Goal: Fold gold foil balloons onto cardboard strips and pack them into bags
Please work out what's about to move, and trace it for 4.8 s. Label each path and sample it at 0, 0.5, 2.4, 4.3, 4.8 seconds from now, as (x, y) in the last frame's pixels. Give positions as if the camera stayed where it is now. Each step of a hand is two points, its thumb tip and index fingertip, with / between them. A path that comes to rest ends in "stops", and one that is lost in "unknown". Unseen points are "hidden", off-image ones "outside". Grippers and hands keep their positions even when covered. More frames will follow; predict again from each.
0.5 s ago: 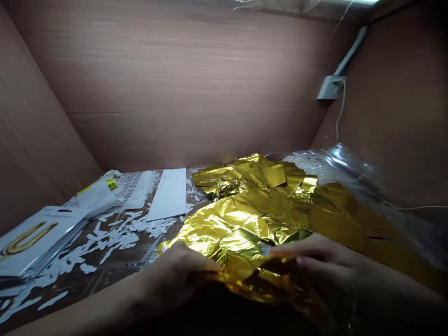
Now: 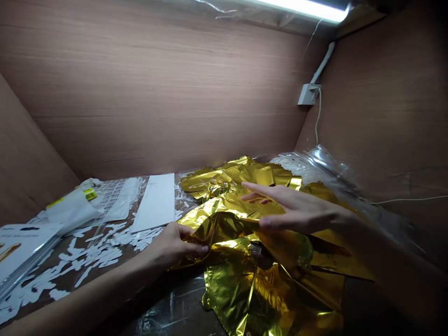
gold foil balloon: (227, 227) (225, 223) (220, 213) (227, 220) (224, 216)
left hand: (212, 252)/(211, 248) (204, 258)/(193, 264) unknown
right hand: (260, 236)/(241, 185) (261, 201)/(261, 198) (245, 209)/(259, 209) (247, 213)/(255, 211) (252, 202)/(259, 186)

